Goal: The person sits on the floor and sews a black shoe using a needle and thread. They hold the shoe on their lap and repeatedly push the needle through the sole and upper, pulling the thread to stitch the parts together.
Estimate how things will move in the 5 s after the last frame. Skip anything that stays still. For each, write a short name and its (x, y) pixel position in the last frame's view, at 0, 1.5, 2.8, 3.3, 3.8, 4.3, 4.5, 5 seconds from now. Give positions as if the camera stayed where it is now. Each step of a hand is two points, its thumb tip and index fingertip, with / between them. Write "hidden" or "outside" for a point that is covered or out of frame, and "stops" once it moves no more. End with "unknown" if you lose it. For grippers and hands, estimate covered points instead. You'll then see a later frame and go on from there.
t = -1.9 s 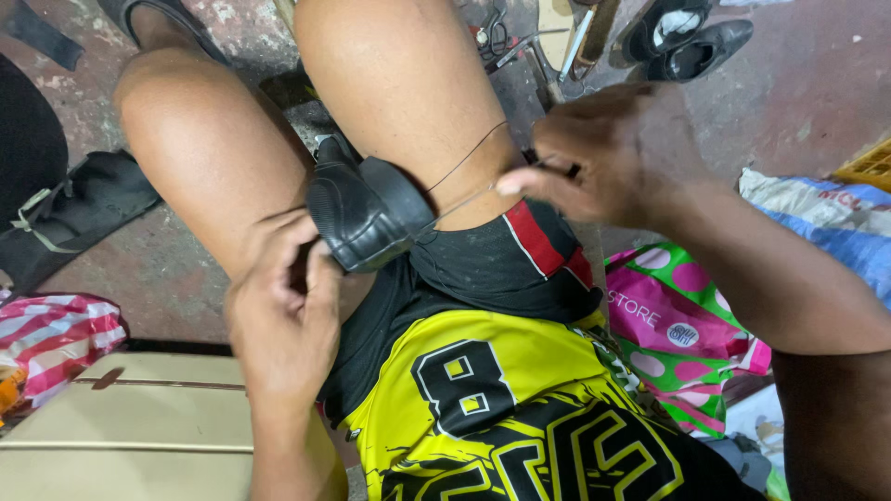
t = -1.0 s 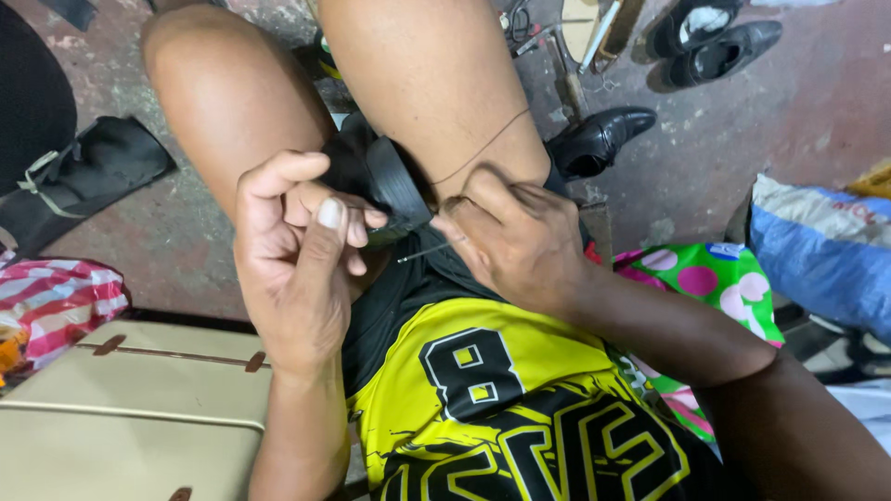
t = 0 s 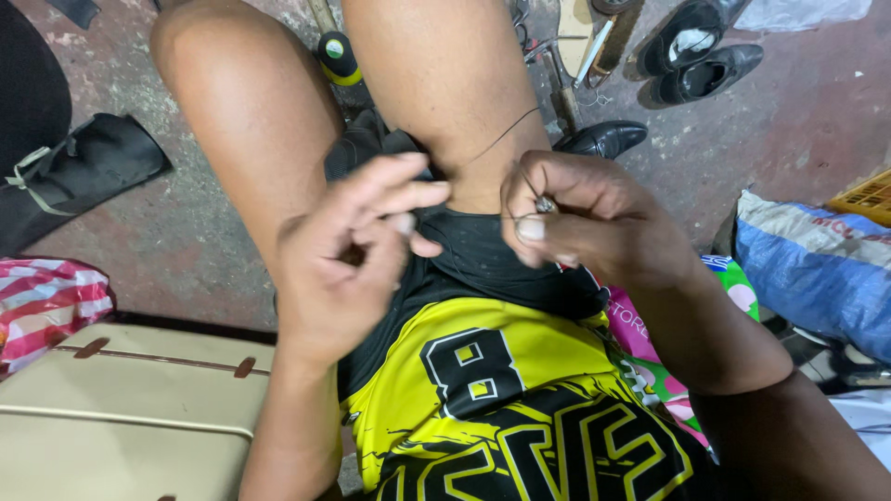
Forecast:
black leather shoe: (373, 150) (373, 150) (436, 164) (415, 168) (395, 181) (408, 173) (403, 177) (390, 194)
stitching awl needle: (544, 205) (510, 228) (571, 148) (520, 182) (538, 214) (560, 182) (565, 165) (506, 183)
thin black thread: (498, 139) (514, 185) (389, 193) (451, 192) (495, 191) (496, 180) (497, 168) (458, 157)
left hand: (409, 218)/(408, 153) (387, 248)/(356, 186) (270, 213)/(283, 202) (408, 216)/(398, 217) (388, 211)/(386, 217) (407, 222)/(414, 184) (401, 220)/(404, 208) (411, 248)/(408, 243)
right hand: (522, 224)/(530, 235) (502, 240)/(474, 191) (514, 196)/(511, 111) (463, 217)/(453, 127) (486, 249)/(501, 139) (508, 191)/(523, 199) (532, 171)/(533, 193) (474, 191)/(496, 218)

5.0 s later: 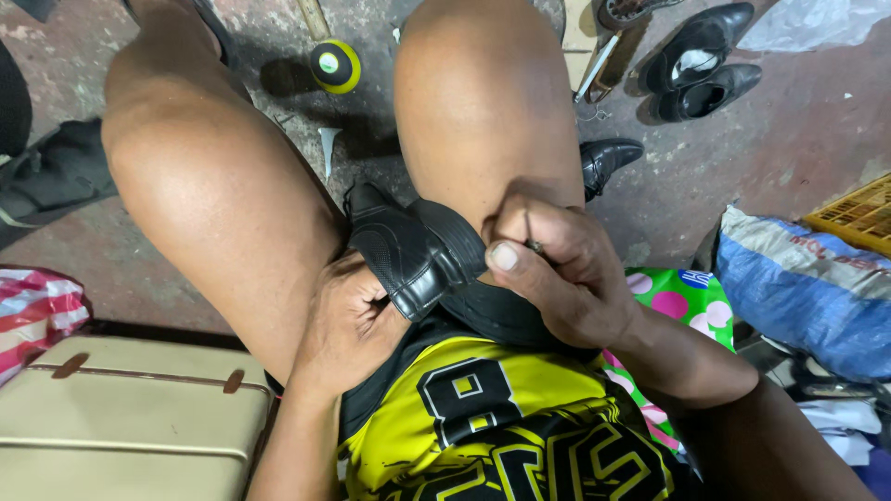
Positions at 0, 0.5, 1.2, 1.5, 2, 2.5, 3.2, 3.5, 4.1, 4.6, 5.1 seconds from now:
black leather shoe: (411, 250) (418, 254) (404, 221) (402, 222) (403, 219) (402, 211) (390, 198) stops
stitching awl needle: (532, 239) (580, 213) (587, 229) (552, 256) (489, 257) (486, 252) (477, 234) (467, 226) (459, 240) stops
thin black thread: (496, 234) (520, 233) (531, 248) (618, 218) (618, 218) (618, 218) (618, 218) (618, 218) (618, 218) (618, 218) hidden
left hand: (421, 286)/(417, 280) (410, 300)/(421, 266) (406, 236)/(403, 209) (406, 229)/(410, 203) (413, 233)/(414, 209) (415, 237)/(417, 218) (427, 242)/(423, 221) (429, 238)/(420, 222) (422, 257)/(409, 231) (421, 253)/(408, 227) (430, 251)/(414, 224)
right hand: (498, 248)/(519, 273) (561, 213)/(564, 247) (573, 229)/(554, 197) (536, 255)/(512, 232) (518, 265)/(487, 234) (516, 267)/(484, 236) (524, 280)/(489, 230) (509, 270)/(477, 229) (493, 253)/(480, 234) (491, 255)/(478, 238) (502, 264)/(475, 241)

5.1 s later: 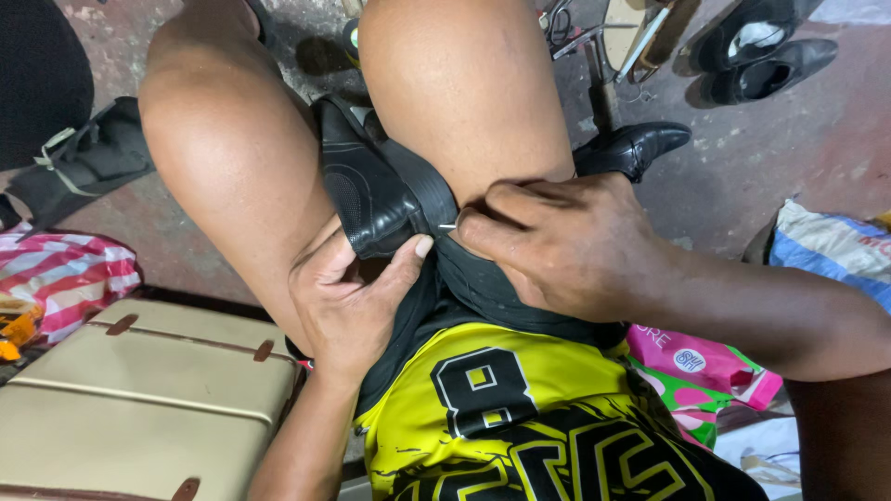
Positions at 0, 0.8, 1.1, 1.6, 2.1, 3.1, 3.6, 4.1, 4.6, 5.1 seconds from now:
black leather shoe: (376, 181) (363, 179) (364, 178) (391, 189) (407, 200) (467, 239) (436, 258) (421, 270) (414, 262) (397, 229)
stitching awl needle: (451, 227) hidden hidden (476, 233) hidden hidden hidden hidden hidden hidden
left hand: (425, 238)/(409, 211) (417, 229)/(399, 200) (417, 225)/(401, 199) (453, 244)/(435, 213) (337, 408)/(333, 388) (322, 418)/(343, 396) (275, 340)/(312, 318) (285, 341)/(311, 316) (302, 344)/(320, 319) (436, 366)/(421, 305)
right hand: (500, 255)/(470, 229) (464, 239)/(452, 216) (454, 235)/(444, 203) (498, 238)/(510, 223) (603, 184)/(612, 178) (632, 151)/(629, 112) (605, 160)/(606, 163) (612, 190)/(608, 183) (607, 185)/(601, 177) (595, 177)/(595, 176)

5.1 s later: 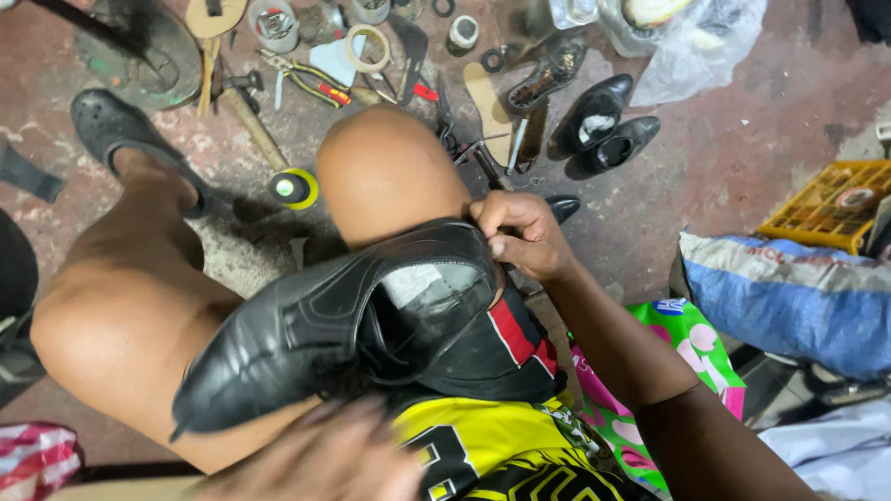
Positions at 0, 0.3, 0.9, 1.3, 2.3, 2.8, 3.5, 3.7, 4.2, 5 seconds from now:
black leather shoe: (341, 320) (334, 312) (332, 321) (332, 326) (323, 314) (324, 315) (341, 290) (356, 294) (344, 293) (337, 304)
stitching awl needle: hidden hidden hidden hidden hidden hidden (485, 276) (469, 301) (423, 302) (407, 307)
left hand: (386, 435)/(362, 382) (500, 357)/(448, 278) (496, 333)/(462, 299) (469, 352)/(459, 293) (450, 352)/(447, 287) (416, 350)/(421, 310) (338, 336)/(353, 338) (355, 322)/(365, 310) (360, 328)/(365, 322) (371, 333)/(376, 316)
right hand: (493, 246)/(497, 244) (492, 243)/(495, 238) (504, 232)/(505, 228) (505, 238)/(508, 234) (501, 242)/(504, 236) (494, 254)/(495, 253) (466, 289)/(464, 284) (456, 309)/(451, 304) (437, 311)/(437, 303) (432, 317)/(423, 307)

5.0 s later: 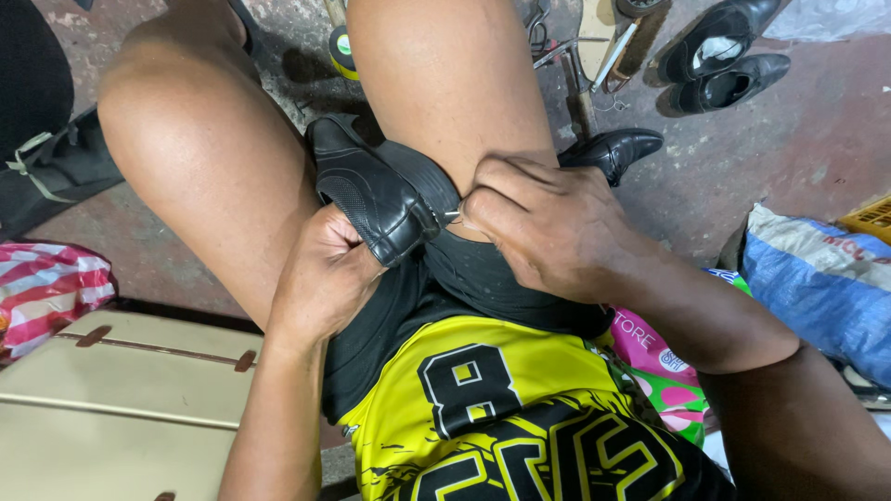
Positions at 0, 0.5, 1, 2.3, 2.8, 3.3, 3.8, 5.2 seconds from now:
black leather shoe: (379, 192) (381, 193) (383, 197) (369, 207) (369, 207) (369, 207) (369, 207) (424, 183)
stitching awl needle: (455, 213) (456, 210) (509, 199) (540, 260) (522, 251) (504, 241) (485, 230) (550, 185)
thin black thread: hidden hidden (484, 192) (444, 277) (442, 273) (494, 202) (461, 216) (284, 211)
left hand: (406, 237)/(416, 218) (391, 239)/(405, 213) (397, 230)/(403, 211) (373, 280)/(341, 200) (465, 280)/(378, 174) (460, 287)/(343, 168) (352, 261)/(308, 210) (239, 247)/(229, 254)
right hand: (480, 230)/(474, 216) (455, 237)/(475, 206) (467, 226)/(538, 169) (491, 286)/(501, 272) (464, 218)/(471, 209) (676, 126)/(661, 99) (495, 234)/(456, 193) (485, 224)/(482, 140)

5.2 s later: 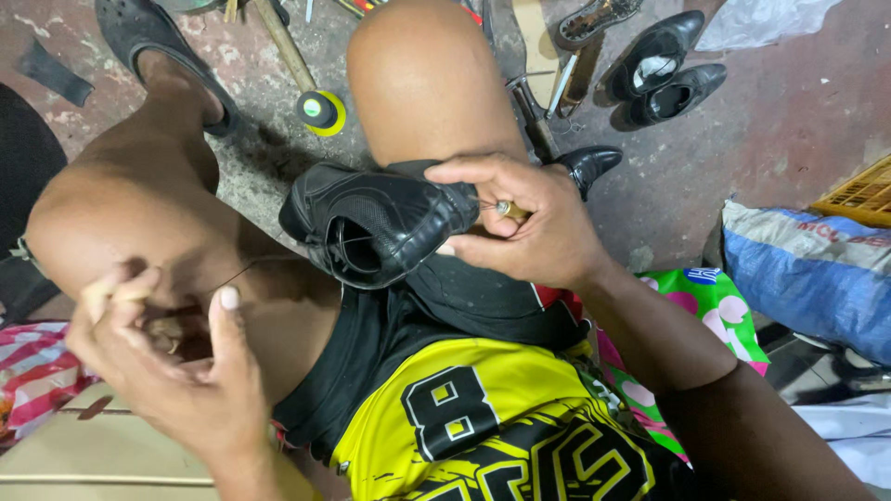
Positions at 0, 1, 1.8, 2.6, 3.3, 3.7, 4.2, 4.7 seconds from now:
black leather shoe: (383, 223) (361, 230) (353, 247) (306, 278) (329, 261) (326, 245) (300, 272) (281, 259)
stitching awl needle: (507, 209) (502, 246) (486, 207) (298, 216) (429, 201) (514, 169) (470, 304) (390, 299)
thin black thread: (265, 260) (451, 206) (429, 233) (418, 202) (410, 179) (442, 249) (460, 232) (460, 232)
left hand: (225, 297)/(216, 305) (363, 246)/(369, 249) (363, 274)/(370, 253) (355, 293)/(370, 291) (340, 311)/(354, 259) (346, 268)/(354, 248) (330, 289)/(338, 278) (330, 287)/(331, 277)
right hand: (453, 251)/(438, 175) (486, 296)/(451, 168) (471, 216)/(472, 239) (270, 233)/(296, 228) (402, 212)/(419, 239) (538, 196)/(500, 187) (442, 304)/(407, 287) (428, 308)/(385, 290)

